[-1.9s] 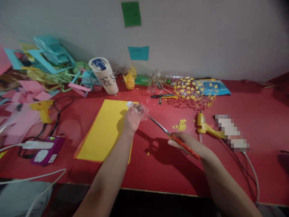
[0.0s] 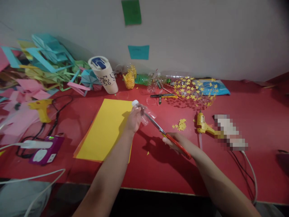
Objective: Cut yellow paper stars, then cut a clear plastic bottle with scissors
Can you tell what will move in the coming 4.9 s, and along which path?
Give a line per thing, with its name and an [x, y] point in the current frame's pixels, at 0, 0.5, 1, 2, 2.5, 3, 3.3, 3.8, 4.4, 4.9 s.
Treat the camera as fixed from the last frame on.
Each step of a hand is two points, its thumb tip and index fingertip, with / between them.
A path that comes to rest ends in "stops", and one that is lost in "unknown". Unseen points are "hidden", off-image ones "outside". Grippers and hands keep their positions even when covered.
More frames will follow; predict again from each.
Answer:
clear plastic bottle top with white cap: [143, 112] [144, 113] [146, 114] [147, 115] [148, 115] [149, 116] [148, 116] [139, 111] [141, 112] [142, 112]
left hand: [141, 105]/[141, 106] [142, 106]/[142, 106] [140, 104]/[144, 107] [141, 105]/[148, 110] [140, 105]/[147, 109] [142, 107]/[149, 110] [143, 106]/[147, 108] [131, 102]/[136, 104] [137, 104]/[139, 105] [138, 103]/[139, 106]
right hand: [159, 141]/[169, 144] [155, 139]/[167, 144] [156, 139]/[167, 145] [155, 136]/[164, 144] [153, 136]/[163, 144] [153, 136]/[164, 144] [152, 137]/[165, 144] [161, 136]/[170, 141] [163, 137]/[171, 143] [161, 139]/[171, 144]

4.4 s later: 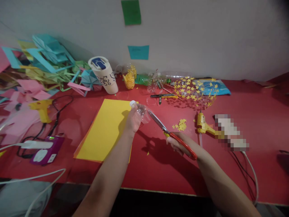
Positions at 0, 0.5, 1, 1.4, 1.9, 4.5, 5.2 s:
right hand: [163, 137]/[171, 144] [161, 139]/[171, 144] [160, 138]/[169, 145] [157, 140]/[169, 145] [159, 140]/[168, 146] [155, 138]/[166, 143] [165, 139]/[176, 142]

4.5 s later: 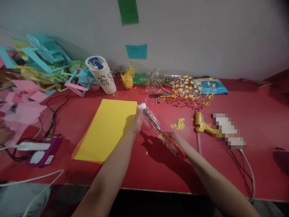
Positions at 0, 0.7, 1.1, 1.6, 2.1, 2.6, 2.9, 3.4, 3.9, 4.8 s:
clear plastic bottle top with white cap: hidden [137, 111] [138, 111] [138, 111] [141, 111] [140, 111] [140, 111] [141, 113] [142, 113] [144, 114]
red-handled scissors: [163, 133] [170, 131] [166, 134] [165, 134] [165, 133] [163, 133] stops
right hand: [153, 137]/[164, 142] [163, 139]/[175, 141] [160, 141]/[173, 143] [159, 142]/[172, 143] [158, 141]/[171, 143] [156, 140]/[168, 144] [156, 141]/[169, 144] [156, 140]/[166, 145] stops

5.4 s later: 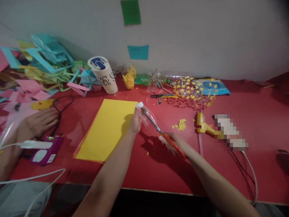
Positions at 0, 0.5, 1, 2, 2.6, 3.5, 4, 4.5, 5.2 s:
clear plastic bottle top with white cap: [146, 115] [147, 116] [149, 117] [143, 112] [139, 111] [142, 112] [141, 111] [144, 113] [144, 114]
left hand: [139, 104]/[143, 107] [142, 105]/[145, 107] [143, 107]/[146, 108] [137, 104]/[140, 104] [132, 105]/[135, 105] [136, 104]/[138, 105] [138, 105]/[138, 106] [141, 106]/[140, 106] [139, 104]/[142, 107]
right hand: [154, 139]/[165, 144] [154, 138]/[165, 143] [154, 136]/[165, 143] [156, 137]/[166, 142] [159, 142]/[173, 144] [159, 140]/[171, 144] stops

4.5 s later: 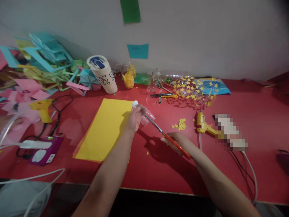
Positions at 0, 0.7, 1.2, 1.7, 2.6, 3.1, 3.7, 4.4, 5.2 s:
clear plastic bottle top with white cap: [144, 113] [144, 113] [146, 115] [146, 115] [148, 116] [137, 111] [140, 112] [141, 112] [143, 113]
left hand: [140, 106]/[140, 106] [139, 104]/[141, 107] [139, 105]/[144, 107] [140, 105]/[144, 107] [143, 106]/[145, 108] [131, 104]/[133, 105] [134, 105]/[137, 105] [135, 105]/[136, 106] [139, 107]/[140, 106]

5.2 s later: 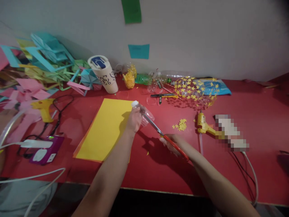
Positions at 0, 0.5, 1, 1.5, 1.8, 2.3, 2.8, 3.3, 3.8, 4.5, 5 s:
clear plastic bottle top with white cap: [143, 113] [145, 114] [145, 113] [146, 115] [146, 115] [148, 116] [147, 116] [137, 111] [140, 112] stops
red-handled scissors: [163, 135] [163, 135] [162, 134] [163, 134] [163, 135] [164, 134] [164, 133] [169, 133] [166, 134] stops
left hand: [140, 107]/[140, 106] [141, 105]/[142, 107] [134, 103]/[142, 106] [135, 102]/[144, 107] [135, 102]/[145, 107] [140, 104]/[148, 110] [143, 106]/[146, 108] [131, 102]/[133, 105] [135, 104]/[137, 105] stops
right hand: [156, 140]/[167, 146] [156, 140]/[168, 145] [155, 139]/[166, 144] [155, 139]/[167, 144] [155, 139]/[166, 145] [155, 139]/[166, 144] [155, 139]/[165, 143] [162, 141]/[174, 143] [160, 141]/[172, 144] [159, 138]/[170, 144] [158, 140]/[169, 145]

